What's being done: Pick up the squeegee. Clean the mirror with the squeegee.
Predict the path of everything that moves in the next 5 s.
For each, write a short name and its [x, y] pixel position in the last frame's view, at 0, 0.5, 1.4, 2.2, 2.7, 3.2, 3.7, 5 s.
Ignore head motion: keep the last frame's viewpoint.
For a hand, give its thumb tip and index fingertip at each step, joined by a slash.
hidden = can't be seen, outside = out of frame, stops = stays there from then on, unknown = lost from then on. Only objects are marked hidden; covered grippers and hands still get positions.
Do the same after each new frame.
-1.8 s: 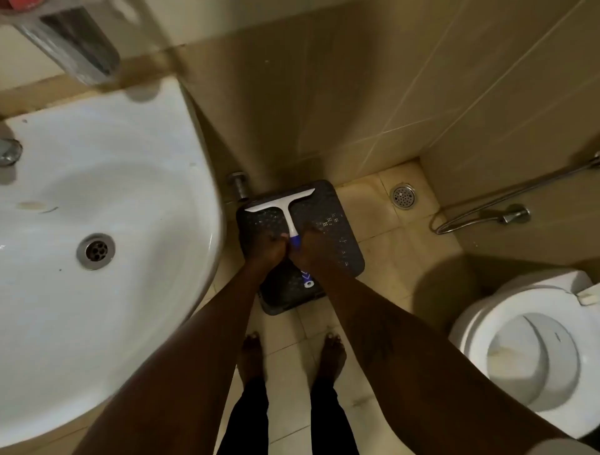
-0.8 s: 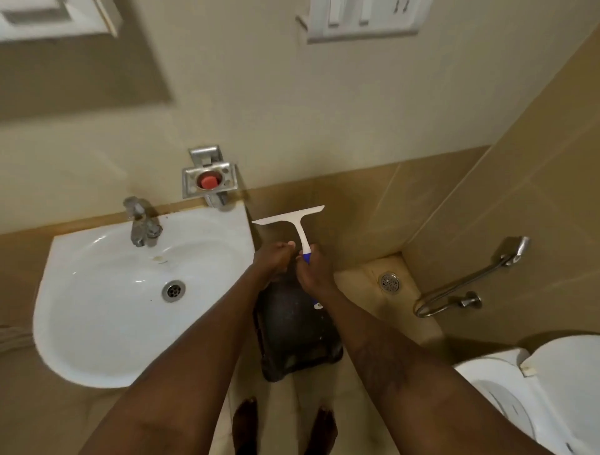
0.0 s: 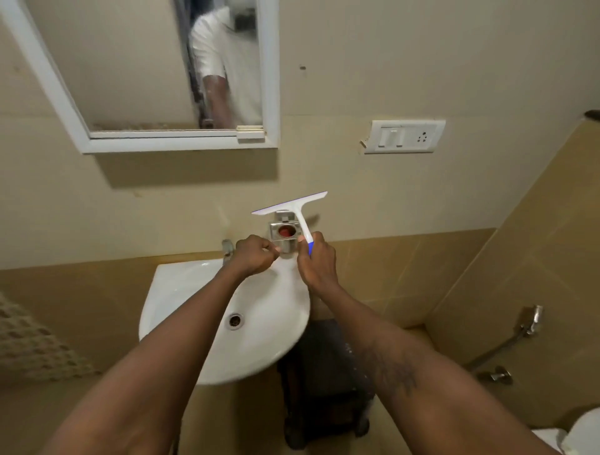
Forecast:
white squeegee with blue grip: [302, 220] [222, 208] outside outside outside outside outside outside
left hand: [278, 248]/[276, 258] [182, 235]/[183, 240] [69, 23]/outside outside outside outside outside outside
right hand: [304, 237]/[308, 246] [224, 228]/[232, 241] outside/[144, 2] outside outside outside outside outside

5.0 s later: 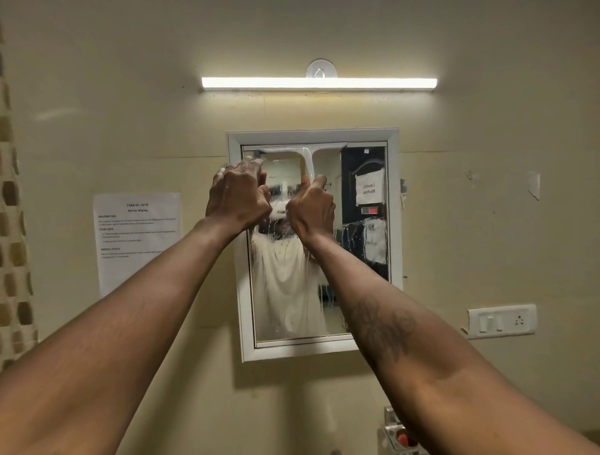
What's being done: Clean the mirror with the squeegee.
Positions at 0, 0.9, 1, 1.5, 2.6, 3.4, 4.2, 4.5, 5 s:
white squeegee with blue grip: [309, 164] [300, 170] [299, 171] [292, 217] [291, 174] [289, 191] [294, 244] [296, 185] [293, 170]
left hand: [262, 192]/[257, 161] [252, 203]/[249, 185] [253, 207]/[252, 194] [249, 221]/[246, 201] [237, 201]/[232, 176] [232, 206]/[229, 181] [228, 213]/[227, 188] [225, 201]/[223, 176] [216, 197]/[214, 173]
right hand: [307, 179]/[307, 186] [296, 187]/[300, 194] [295, 188]/[298, 196] [286, 239]/[293, 245] [288, 187]/[292, 195] [284, 207]/[290, 214] [290, 259]/[297, 268] [290, 197]/[292, 205] [297, 180]/[298, 190]

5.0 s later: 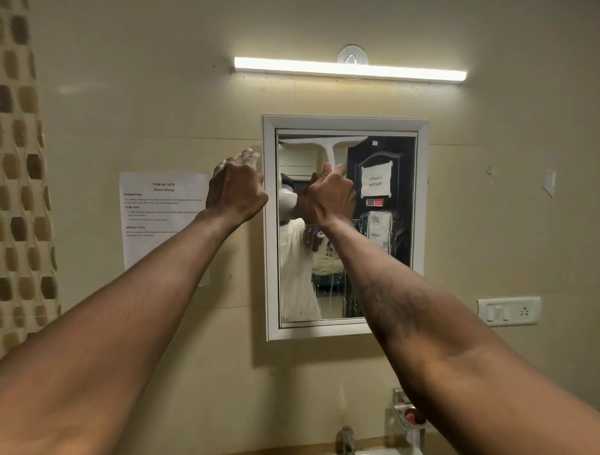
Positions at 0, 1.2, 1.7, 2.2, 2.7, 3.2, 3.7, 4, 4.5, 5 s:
white squeegee with blue grip: [330, 156] [337, 219] [333, 161] [331, 188] [335, 237] [356, 161] [355, 153] [357, 174] [368, 237] [351, 162]
left hand: [256, 179]/[252, 155] [266, 189]/[264, 165] [249, 179]/[246, 155] [255, 189]/[252, 162] [264, 191]/[262, 165] [270, 176]/[268, 153] [271, 174]/[269, 152] [278, 183]/[276, 169] [301, 210]/[296, 190] [271, 182]/[271, 159]
right hand: [333, 167]/[332, 176] [333, 231]/[334, 242] [331, 171]/[333, 180] [324, 198]/[330, 211] [333, 247]/[338, 256] [356, 170]/[358, 180] [353, 167]/[355, 175] [350, 187]/[355, 196] [365, 249]/[369, 258] [349, 174]/[349, 185]

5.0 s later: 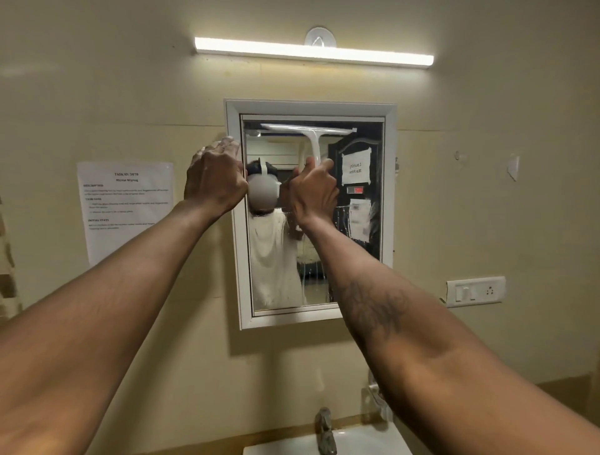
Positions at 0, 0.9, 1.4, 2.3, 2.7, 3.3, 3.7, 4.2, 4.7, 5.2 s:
white squeegee with blue grip: [316, 147] [299, 155] [299, 217] [340, 136] [340, 142] [340, 163] [346, 224] [357, 193] [354, 157] [352, 161]
left hand: [233, 168]/[233, 144] [232, 170]/[230, 143] [231, 173]/[230, 147] [245, 151]/[242, 129] [248, 159]/[245, 135] [245, 176]/[241, 163] [260, 188]/[258, 178] [273, 186]/[267, 172] [277, 179]/[270, 160] [275, 182]/[268, 162]
right hand: [314, 159]/[315, 170] [296, 170]/[301, 181] [293, 229]/[300, 239] [341, 146]/[343, 156] [340, 156]/[343, 163] [334, 180]/[341, 188] [340, 237]/[347, 245] [351, 204]/[357, 213] [353, 169]/[356, 178] [352, 175]/[353, 183]

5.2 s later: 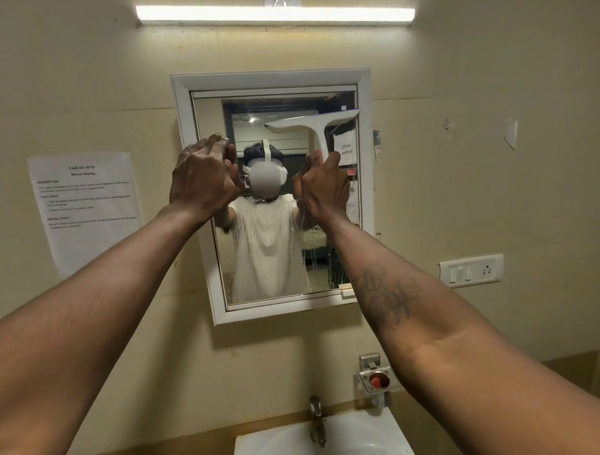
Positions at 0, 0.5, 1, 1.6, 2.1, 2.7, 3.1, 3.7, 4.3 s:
white squeegee with blue grip: [321, 138] [322, 165] [325, 197] [327, 239] [334, 267] [272, 188] [260, 189] [265, 245] [270, 290]
left hand: [231, 166]/[223, 144] [234, 171]/[228, 152] [240, 182]/[231, 163] [240, 191]/[235, 172] [237, 202]/[234, 180] [188, 198]/[185, 175] [178, 203]/[178, 179] [186, 225]/[187, 200] [183, 251]/[186, 228]
right hand: [322, 153]/[326, 163] [316, 183]/[325, 192] [313, 212]/[327, 219] [324, 257]/[330, 264] [330, 285]/[336, 291] [269, 203]/[276, 210] [257, 206]/[264, 214] [263, 270]/[278, 262] [266, 308]/[273, 315]

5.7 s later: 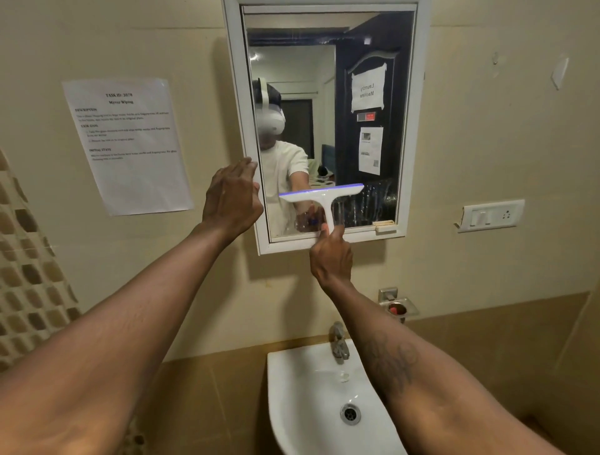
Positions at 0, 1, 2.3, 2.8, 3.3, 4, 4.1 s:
white squeegee with blue grip: [328, 209] [315, 214] [318, 252] [352, 192] [361, 193] [366, 223] [366, 224]
left hand: [251, 188]/[252, 166] [243, 212]/[244, 190] [254, 223]/[261, 205] [270, 207]/[275, 193] [280, 206]/[283, 193] [279, 215]/[283, 198] [280, 216]/[283, 199]
right hand: [325, 229]/[329, 236] [313, 231]/[316, 240] [320, 266]/[325, 276] [353, 207]/[358, 217] [360, 207]/[364, 218] [364, 241]/[368, 245] [364, 243]/[368, 247]

